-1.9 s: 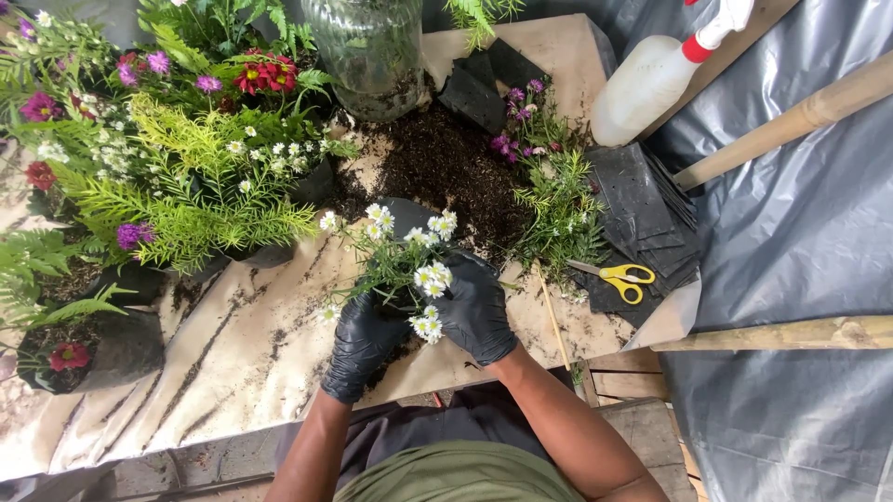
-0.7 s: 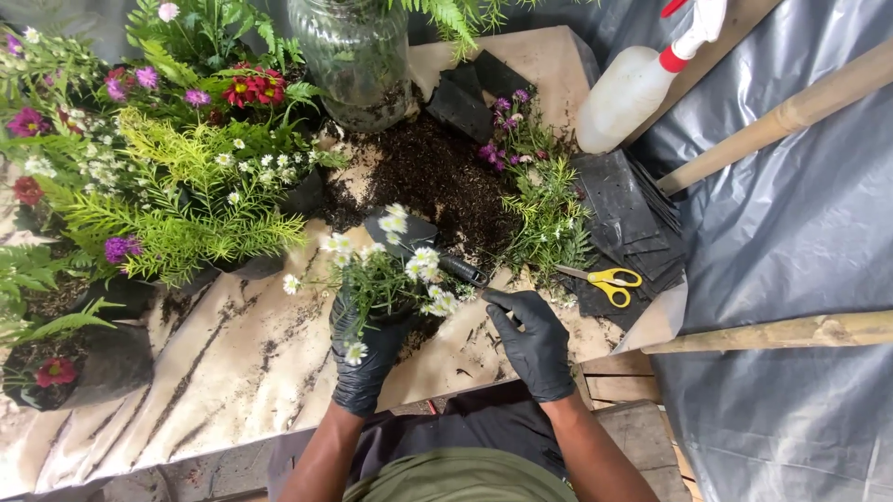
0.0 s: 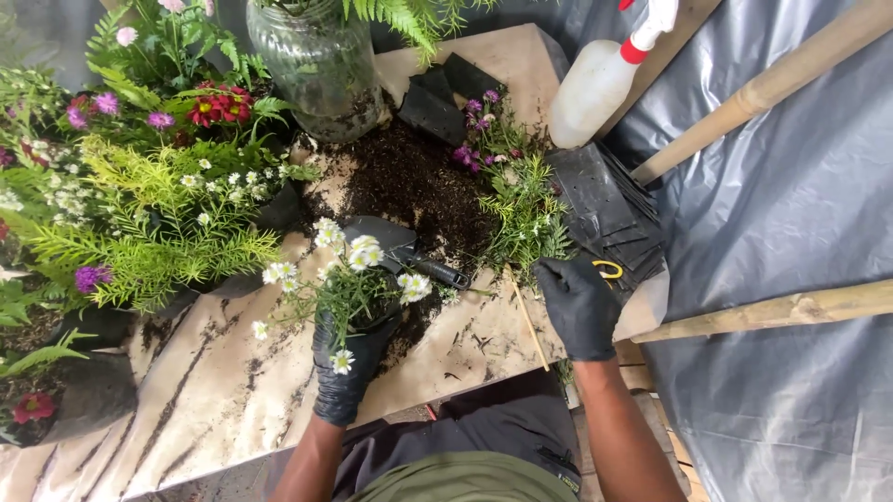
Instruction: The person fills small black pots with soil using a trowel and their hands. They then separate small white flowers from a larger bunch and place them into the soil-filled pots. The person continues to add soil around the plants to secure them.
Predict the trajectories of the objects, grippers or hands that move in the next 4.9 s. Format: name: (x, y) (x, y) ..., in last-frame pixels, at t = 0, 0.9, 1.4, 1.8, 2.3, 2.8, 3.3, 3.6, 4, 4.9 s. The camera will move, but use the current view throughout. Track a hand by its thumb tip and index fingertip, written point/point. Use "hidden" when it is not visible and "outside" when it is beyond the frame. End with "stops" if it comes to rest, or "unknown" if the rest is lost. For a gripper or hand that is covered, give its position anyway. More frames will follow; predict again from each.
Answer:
white flower sprig: hidden hidden (561, 231) (559, 227) (581, 242) (548, 278) (476, 363) (357, 330) (382, 302) (371, 314)
long bare plant stem: hidden hidden (520, 157) (517, 155) (505, 151) (468, 185) (516, 253) (525, 375) hidden hidden
left hand: (392, 314)/(383, 302) (340, 356)/(338, 321) (362, 363)/(325, 331) (372, 360)/(327, 325) (370, 350)/(336, 344) (499, 294)/(499, 274) (458, 376)/(457, 357) (416, 357)/(409, 336) (413, 345)/(402, 340) (404, 347)/(396, 342)
right hand: (531, 270)/(538, 265) (502, 248)/(522, 255) (542, 248)/(532, 246) (553, 247)/(558, 237) (577, 251)/(574, 253) (543, 285)/(545, 284) (620, 315)/(616, 304) (617, 347)/(609, 344) (447, 427)/(440, 395) (429, 423)/(431, 418)

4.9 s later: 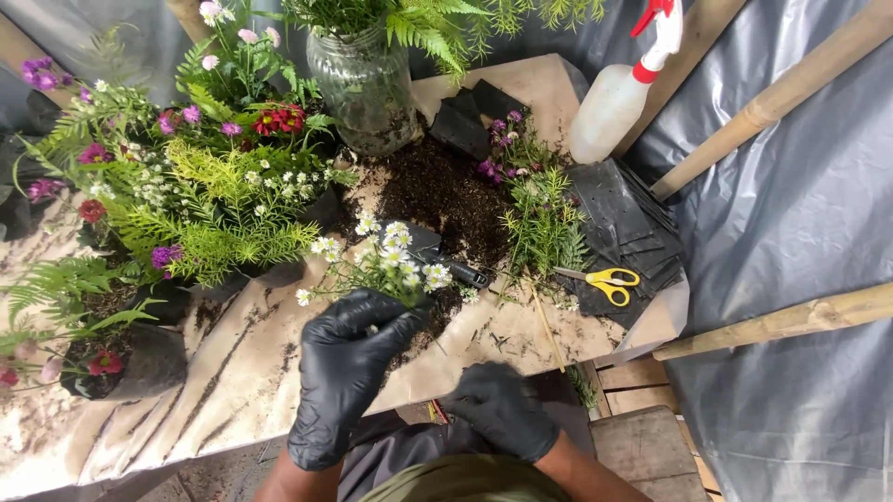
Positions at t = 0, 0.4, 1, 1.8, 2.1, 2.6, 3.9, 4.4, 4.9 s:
white flower sprig: (399, 276) (502, 339) (527, 239) (426, 245) (414, 249) (419, 252) hidden hidden hidden
white flower sprig: (472, 294) (472, 294) (472, 294) hidden hidden hidden hidden (497, 284) (497, 273)
left hand: (426, 315)/(419, 310) (480, 360)/(480, 344) (423, 352)/(413, 338) (397, 317)/(375, 311) (398, 314)/(375, 299) (403, 326)/(380, 302) (427, 349)/(415, 330) (452, 317)/(449, 300) (464, 332)/(473, 328)
right hand: (446, 405)/(449, 401) (477, 376)/(475, 365) (481, 272)/(477, 270) (431, 267)/(431, 259) (418, 270)/(430, 269) (427, 270)/(426, 260) (487, 256)/(487, 271) (513, 291)/(511, 295) (501, 332)/(493, 319)

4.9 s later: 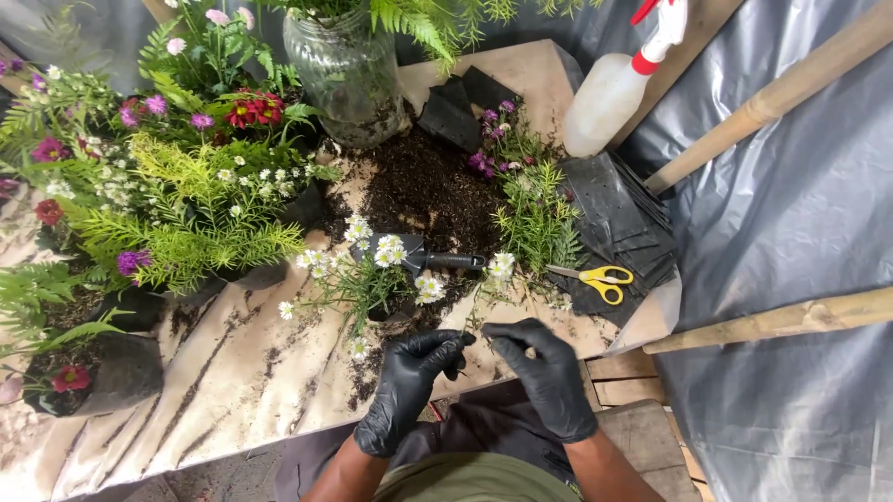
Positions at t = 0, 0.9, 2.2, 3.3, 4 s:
small black pot with white daisies: (381, 294) (381, 294) (375, 293) (373, 296) (363, 295)
white flower sprig: (493, 279) (453, 317) (427, 273) (431, 284) (426, 280)
left hand: (458, 342)/(468, 336) (413, 352)/(417, 341) (392, 336)/(362, 317) (384, 336)/(347, 308) (428, 307)/(376, 280)
right hand: (497, 342)/(489, 328) (430, 330)/(424, 317) (403, 312)/(408, 300) (423, 326)/(422, 309) (439, 321)/(434, 306)

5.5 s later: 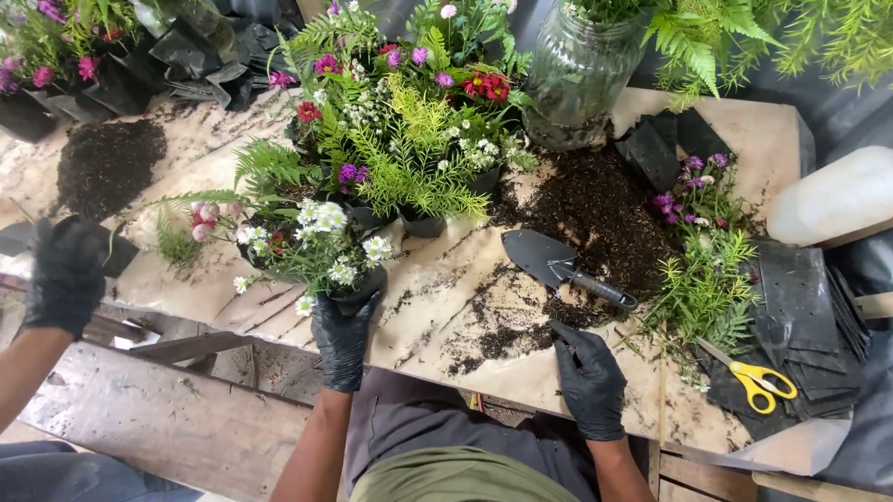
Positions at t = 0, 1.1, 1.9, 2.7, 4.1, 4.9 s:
small black pot with white daisies: (339, 272) (349, 266) (349, 266) (349, 255) stops
black hand trowel: (565, 271) (565, 271) (565, 271) (566, 271) (665, 385) (696, 427)
left hand: (377, 294)/(336, 274) (451, 347)/(439, 321) (373, 312)/(316, 303) (397, 279)/(341, 256) (642, 301)/(647, 280) (723, 296)/(725, 306)
right hand: (560, 342)/(557, 325) (584, 373)/(589, 358) (602, 335)/(606, 311) (593, 283)/(597, 252) (668, 440)/(693, 412) (697, 471)/(728, 448)

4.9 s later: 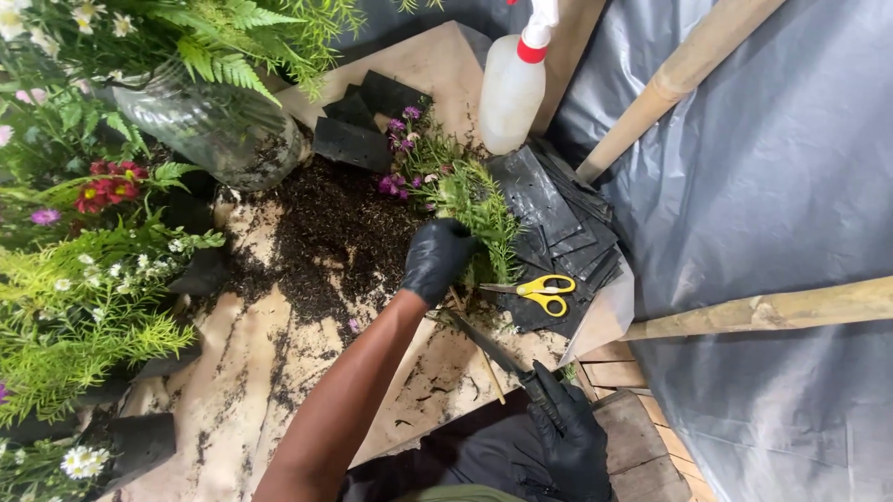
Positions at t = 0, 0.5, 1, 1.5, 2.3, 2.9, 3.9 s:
black hand trowel: (516, 370) (539, 352) (541, 339) (501, 350) (496, 325) (429, 329) (328, 182)
leafy sprig with small buds: (458, 209) (458, 230) (456, 256) (381, 211) hidden hidden hidden
left hand: (475, 240)/(482, 248) (447, 247)/(455, 256) (426, 300)/(438, 293) (348, 259)/(352, 238) (322, 348)/(314, 325) (321, 427)/(248, 409) (307, 313)/(266, 289)
right hand: (535, 407)/(544, 372) (560, 396)/(567, 363) (565, 391)/(577, 357) (529, 391)/(533, 355) (514, 369)/(519, 338) (459, 369)/(461, 332) (359, 208)/(344, 176)

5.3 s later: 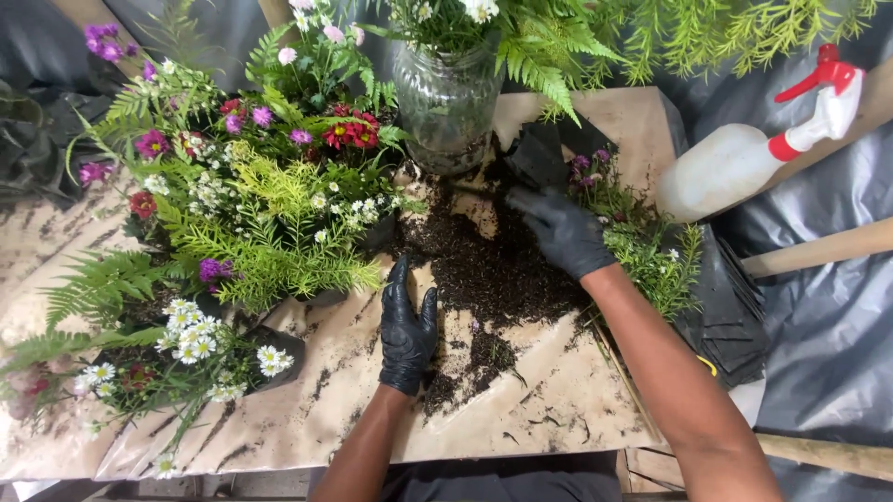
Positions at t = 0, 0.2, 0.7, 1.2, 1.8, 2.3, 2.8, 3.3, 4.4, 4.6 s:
black hand trowel: (495, 192) (465, 202) (462, 226) (474, 247) (514, 261) (534, 304) (504, 360) (516, 336) (546, 330) (525, 312)
pile of dark potting soil: (495, 258) (494, 270) (505, 277) (511, 276) (496, 274) (517, 273) (500, 291) (503, 274) (524, 258) (520, 255)
left hand: (435, 292)/(408, 260) (436, 291)/(409, 262) (428, 283)/(390, 255) (425, 280)/(391, 257) (431, 277)/(408, 249) (459, 284)/(455, 251) (407, 314)/(409, 278) (390, 305)/(406, 282) (478, 274)/(464, 242) (481, 276)/(469, 246)
right hand: (518, 220)/(505, 199) (492, 216)/(479, 200) (490, 223)/(467, 211) (500, 246)/(482, 227) (538, 291)/(529, 260) (555, 345)/(560, 308) (560, 395)/(545, 364) (545, 373)/(534, 345) (553, 378)/(555, 345) (531, 345)/(525, 323)

